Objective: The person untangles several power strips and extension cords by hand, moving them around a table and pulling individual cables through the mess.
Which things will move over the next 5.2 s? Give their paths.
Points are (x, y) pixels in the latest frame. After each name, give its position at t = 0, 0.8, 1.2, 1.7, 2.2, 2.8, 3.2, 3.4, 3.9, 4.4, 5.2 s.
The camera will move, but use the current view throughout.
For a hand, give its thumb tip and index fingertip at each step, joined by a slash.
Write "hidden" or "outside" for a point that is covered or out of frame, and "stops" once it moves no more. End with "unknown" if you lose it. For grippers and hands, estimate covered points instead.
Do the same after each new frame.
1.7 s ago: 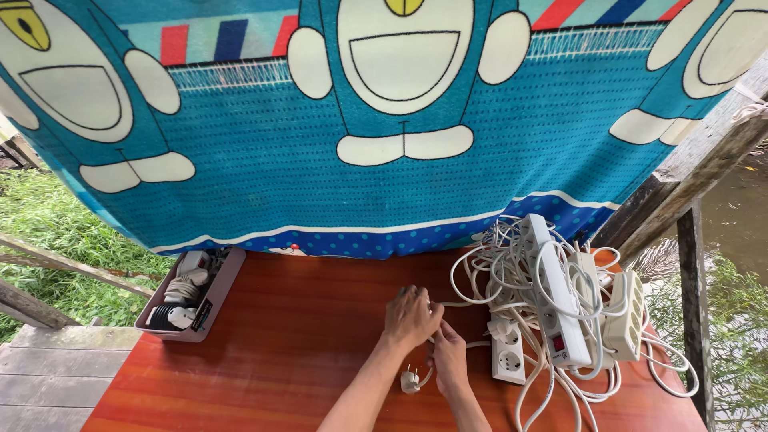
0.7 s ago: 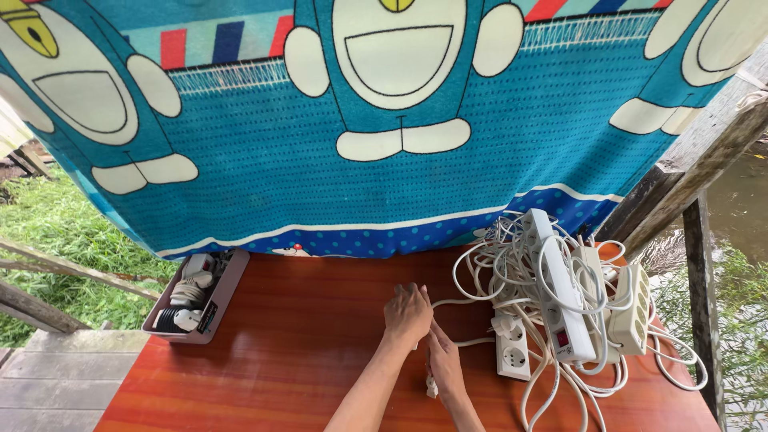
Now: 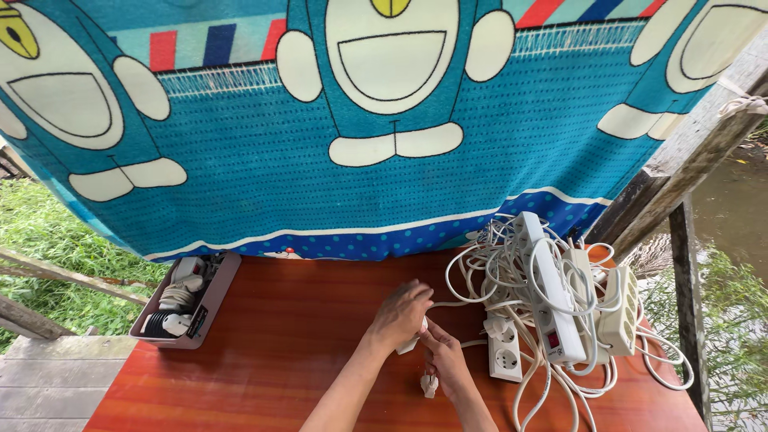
small white power strip with wrapped cord: (415, 331) (418, 328) (416, 324) (414, 321) (416, 324) (420, 329) (428, 329) (425, 326) (413, 325) (414, 323) (412, 315)
left hand: (435, 301)/(431, 291) (415, 290)/(408, 311) (409, 289)/(402, 308) (409, 293)/(399, 302) (423, 285)/(404, 304) (431, 308)/(429, 303) (430, 308)/(437, 298) (427, 297)/(435, 289) (411, 293)/(419, 292) (407, 299)/(419, 302) (401, 289)/(414, 289)
right hand: (421, 329)/(415, 316) (424, 323)/(421, 313) (422, 314)/(417, 305) (420, 309)/(419, 298) (422, 316)/(417, 304) (435, 317)/(429, 310) (440, 319)/(442, 313) (435, 310)/(438, 308) (421, 307)/(419, 307) (418, 306)/(412, 309) (398, 334)/(422, 308)

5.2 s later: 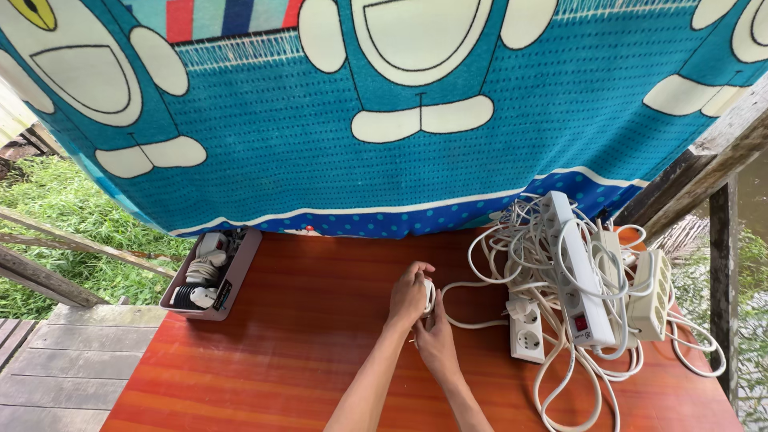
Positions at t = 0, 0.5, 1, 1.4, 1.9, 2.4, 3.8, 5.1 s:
small white power strip with wrapped cord: (427, 299) (424, 299) (416, 301) (419, 303) (422, 306) (417, 309) (262, 276) (242, 250)
left hand: (417, 272)/(430, 272) (437, 289)/(432, 280) (424, 275)/(412, 271) (431, 277)/(417, 273) (425, 282)/(425, 268) (433, 333)/(408, 270) (254, 268)/(252, 252) (246, 255)/(234, 240)
right hand: (413, 318)/(437, 291) (420, 313)/(427, 293) (423, 324)/(427, 288) (413, 332)/(433, 281) (423, 325)/(437, 283) (440, 305)/(440, 282) (265, 252)/(285, 246) (233, 231)/(260, 229)

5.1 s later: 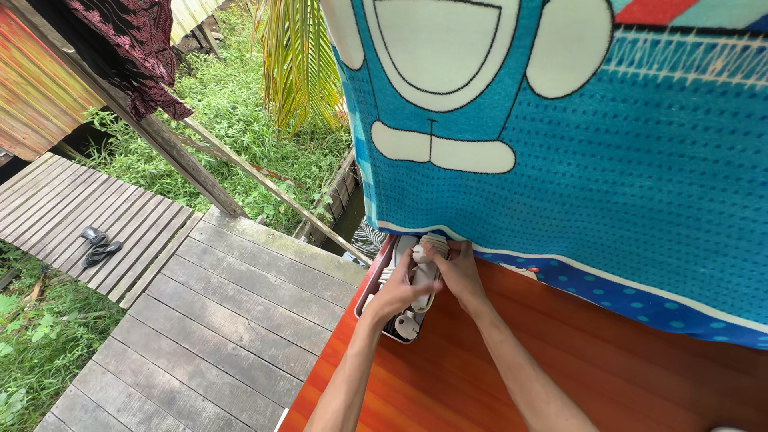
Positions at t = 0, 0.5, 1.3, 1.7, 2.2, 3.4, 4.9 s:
small white power strip with wrapped cord: (426, 268) (425, 267) (420, 269) (423, 270) (422, 278) (422, 269) (422, 290)
rounded white power strip with coiled cord: (396, 264) (396, 264) (393, 258) (396, 260) (395, 264) (397, 256) (414, 260)
left hand: (440, 286)/(413, 247) (425, 301)/(397, 243) (403, 274)/(400, 256) (406, 276)/(399, 260) (406, 284)/(397, 266) (419, 301)/(391, 256) (432, 261)/(419, 243)
right hand: (427, 245)/(445, 244) (425, 241)/(443, 240) (414, 243)/(442, 239) (426, 237)/(446, 244) (426, 246)/(440, 238) (421, 295)/(416, 274) (460, 240)/(453, 236)

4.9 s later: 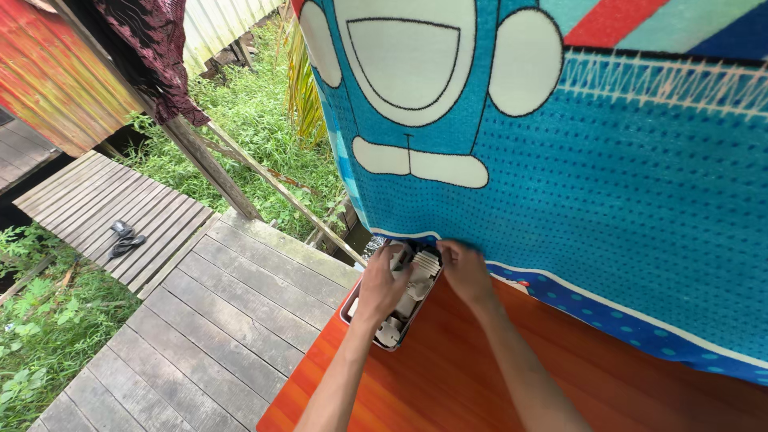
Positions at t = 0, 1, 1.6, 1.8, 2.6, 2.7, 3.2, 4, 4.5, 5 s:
rounded white power strip with coiled cord: (395, 264) (363, 283) stops
blue cartoon-print blanket: (558, 168) (549, 169) (532, 170) (731, 170) stops
left hand: (412, 266)/(402, 248) (415, 221)/(401, 192) (406, 226)/(408, 221) (419, 225)/(417, 227) (608, 306)/(591, 327) (624, 318)/(609, 323) outside/(709, 404) outside outside outside
right hand: (444, 248)/(439, 243) (452, 233)/(452, 212) (438, 231)/(435, 223) (446, 237)/(447, 235) (604, 328)/(609, 350) (616, 342)/(617, 359) outside/(747, 427) outside outside outside

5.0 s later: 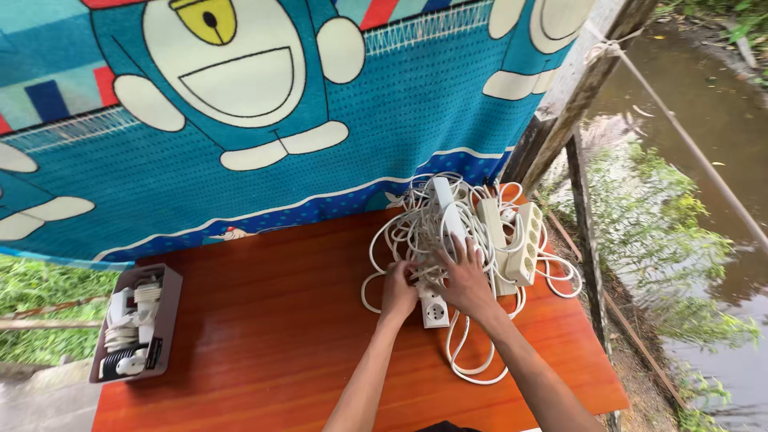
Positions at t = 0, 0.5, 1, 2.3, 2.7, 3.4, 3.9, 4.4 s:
long white power strip with red switch: (457, 238) (462, 243) (460, 249) (441, 231) (392, 205) (178, 210) (158, 251) (233, 267)
cream power strip with yellowish sockets: (524, 244) (524, 244) (524, 244) (527, 236) (513, 233) (366, 254) (291, 293) (320, 296)
left hand: (417, 285)/(413, 266) (395, 246)/(367, 234) (454, 236)/(411, 223) (452, 231)/(444, 205) (411, 219)/(403, 187) (226, 210)/(213, 180) (196, 243)/(194, 219) (250, 251)/(251, 244)
right hand: (430, 287)/(434, 246) (441, 254)/(467, 223) (436, 265)/(478, 230) (424, 256)/(459, 224) (377, 253)/(415, 198) (212, 264)/(225, 180) (189, 289)/(204, 214) (256, 279)/(280, 235)

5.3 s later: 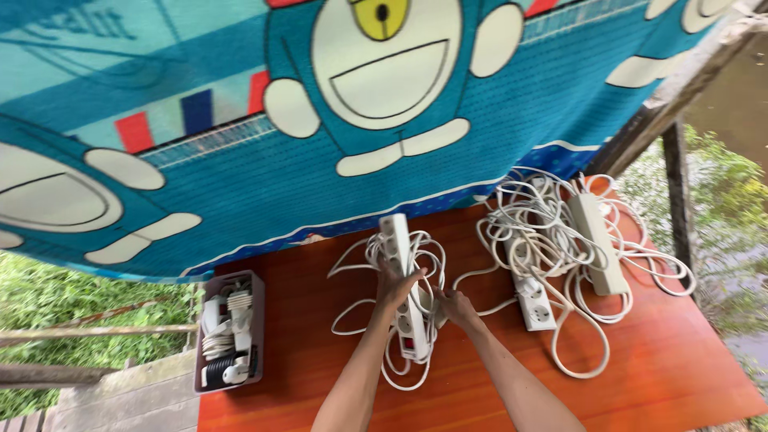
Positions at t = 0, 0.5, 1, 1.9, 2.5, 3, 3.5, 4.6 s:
long white power strip with red switch: (404, 287) (430, 271) (425, 287) stops
tangled bunch of white cords: (535, 226) (537, 228) (519, 227) (514, 226) (553, 205) (607, 204) (612, 222) (633, 239)
left hand: (425, 271)/(380, 247) (460, 268)/(396, 242) (507, 261)/(459, 243) (506, 247)/(475, 225) (519, 238)/(505, 232) (605, 215)/(613, 209) (540, 240)/(536, 227) (518, 265)/(471, 244)
right hand: (434, 285)/(437, 297) (493, 262)/(497, 256) (503, 286)/(501, 267) (526, 244)/(539, 216) (591, 231)/(594, 222) (621, 230)/(625, 208) (603, 241)/(637, 224) (534, 268)/(549, 246)

